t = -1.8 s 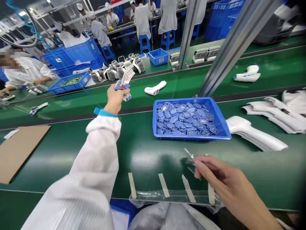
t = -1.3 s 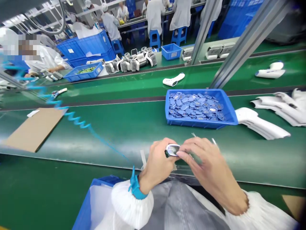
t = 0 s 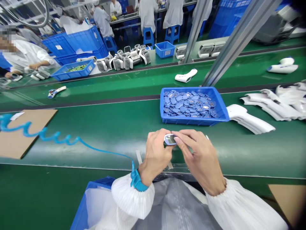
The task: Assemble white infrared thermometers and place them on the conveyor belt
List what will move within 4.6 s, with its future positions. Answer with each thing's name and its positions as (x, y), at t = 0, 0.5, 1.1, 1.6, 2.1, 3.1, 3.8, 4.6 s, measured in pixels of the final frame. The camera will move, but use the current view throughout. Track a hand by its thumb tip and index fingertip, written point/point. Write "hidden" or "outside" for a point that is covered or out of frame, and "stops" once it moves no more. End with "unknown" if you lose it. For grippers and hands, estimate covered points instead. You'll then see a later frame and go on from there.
thermometer body with electronics: (170, 139) (169, 142) (171, 143) (170, 140) (169, 142) (169, 146) (170, 147) (168, 149)
left hand: (172, 141)/(173, 139) (177, 146)/(175, 144) (183, 150)/(176, 146) (177, 141)/(174, 140) (172, 142)/(174, 141) (178, 150)/(173, 148) (182, 154)/(173, 149) (180, 154)/(171, 152)
right hand: (179, 139)/(173, 133) (174, 140)/(166, 137) (179, 145)/(173, 141) (181, 142)/(172, 137) (177, 141)/(172, 140) (179, 146)/(168, 144) (179, 148)/(169, 145) (176, 149)/(171, 149)

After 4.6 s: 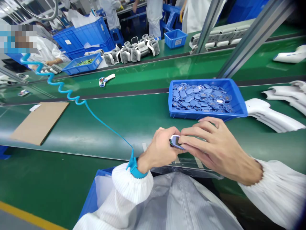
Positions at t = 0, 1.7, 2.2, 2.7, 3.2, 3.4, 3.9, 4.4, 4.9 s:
thermometer body with electronics: (176, 142) (174, 134) (179, 137) (190, 130) (187, 128) (174, 130) (179, 154) (172, 148) (176, 144)
thermometer body with electronics: (106, 80) (106, 80) (106, 80) (134, 71) (135, 95) (131, 111) stops
white thermometer shell half: (273, 115) hidden (184, 141) (188, 128) (183, 126) (169, 130) (170, 141) (170, 152) (175, 149)
left hand: (188, 148)/(179, 145) (178, 123)/(181, 128) (186, 146)/(181, 135) (138, 84)/(134, 80) (134, 102)/(132, 101) (166, 137)/(161, 122) (185, 156)/(182, 149) (181, 153)/(182, 146) (186, 151)/(183, 145)

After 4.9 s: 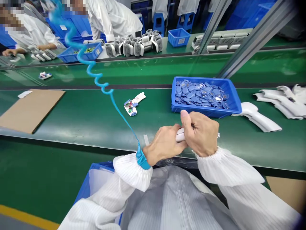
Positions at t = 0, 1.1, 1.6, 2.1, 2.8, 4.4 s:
thermometer body with electronics: (180, 134) (174, 118) (170, 109) (182, 111) (189, 115) (138, 72)
white thermometer shell half: (180, 137) (172, 124) (169, 113) (180, 115) (185, 119) (138, 72)
blue oval battery cap: hidden hidden (186, 98) (192, 109) (199, 117) hidden
left hand: (188, 141)/(185, 136) (166, 130)/(164, 123) (173, 115)/(168, 117) (182, 119)/(182, 110) (187, 121)/(183, 119) (126, 63)/(125, 77)
right hand: (182, 113)/(187, 131) (180, 100)/(181, 96) (186, 95)/(182, 94) (194, 105)/(188, 106) (196, 115)/(188, 114) (173, 123)/(173, 117)

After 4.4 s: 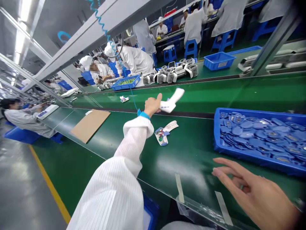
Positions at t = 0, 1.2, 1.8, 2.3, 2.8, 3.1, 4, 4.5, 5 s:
thermometer body with electronics: (171, 102) (220, 99) stops
thermometer body with electronics: (164, 133) (212, 167) (232, 182) (222, 184) (226, 181) (218, 174) (201, 160) (208, 152) (224, 163)
white thermometer shell half: outside outside outside (268, 204) (225, 188) (218, 180) (203, 163) (209, 155) (224, 166)
blue oval battery cap: hidden hidden hidden hidden hidden hidden hidden (235, 147) (239, 165)
left hand: (160, 96)/(158, 106) (210, 167)/(207, 164) (233, 177)/(223, 171) (230, 174)/(231, 178) (238, 199)/(223, 180) (221, 193)/(222, 185) (194, 165)/(191, 159) (211, 160)/(208, 152) (224, 170)/(224, 156)
right hand: (218, 173)/(217, 162) (299, 209)/(302, 218) unknown

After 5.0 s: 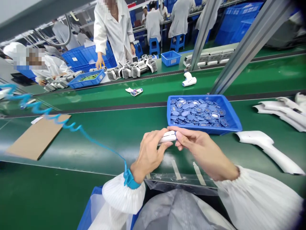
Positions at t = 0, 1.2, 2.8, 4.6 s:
thermometer body with electronics: (168, 136) (166, 155) (182, 94) (182, 94)
thermometer body with electronics: (135, 91) (135, 91) hidden (175, 147)
white thermometer shell half: (168, 139) (163, 155) hidden hidden
white thermometer shell half: (268, 147) (268, 147) hidden (221, 160)
blue oval battery cap: (176, 135) (146, 142) hidden hidden
left hand: (170, 142)/(170, 132) (150, 135)/(155, 147) (140, 107)/(137, 109) (173, 151)/(171, 145)
right hand: (174, 132)/(168, 128) (171, 156)/(171, 166) unknown

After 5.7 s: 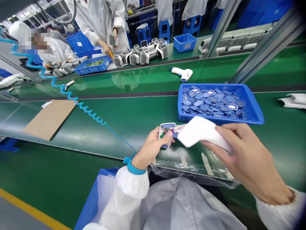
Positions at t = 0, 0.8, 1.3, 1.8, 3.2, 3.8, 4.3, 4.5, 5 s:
thermometer body with electronics: (170, 134) (186, 138) (183, 146) (184, 142) (176, 143) (178, 143) (178, 140) (179, 142) (169, 129)
white thermometer shell half: (203, 133) (187, 155) (182, 151) (183, 147) (177, 144) (178, 145) (178, 142) (179, 144) (169, 131)
left hand: (173, 131)/(173, 129) (170, 149)/(168, 136) (182, 156)/(177, 141) (181, 152)/(178, 136) (180, 148)/(177, 141) (186, 151)/(180, 146) (189, 147)/(180, 138) (185, 147)/(178, 140) (161, 136)/(161, 132)
right hand: (206, 142)/(207, 132) (195, 147)/(190, 160) (190, 160)/(181, 155) (181, 152)/(177, 139) (174, 121)/(182, 141) (178, 120)/(181, 140) (182, 118)/(179, 134) (178, 118)/(176, 135) (185, 104)/(185, 101)

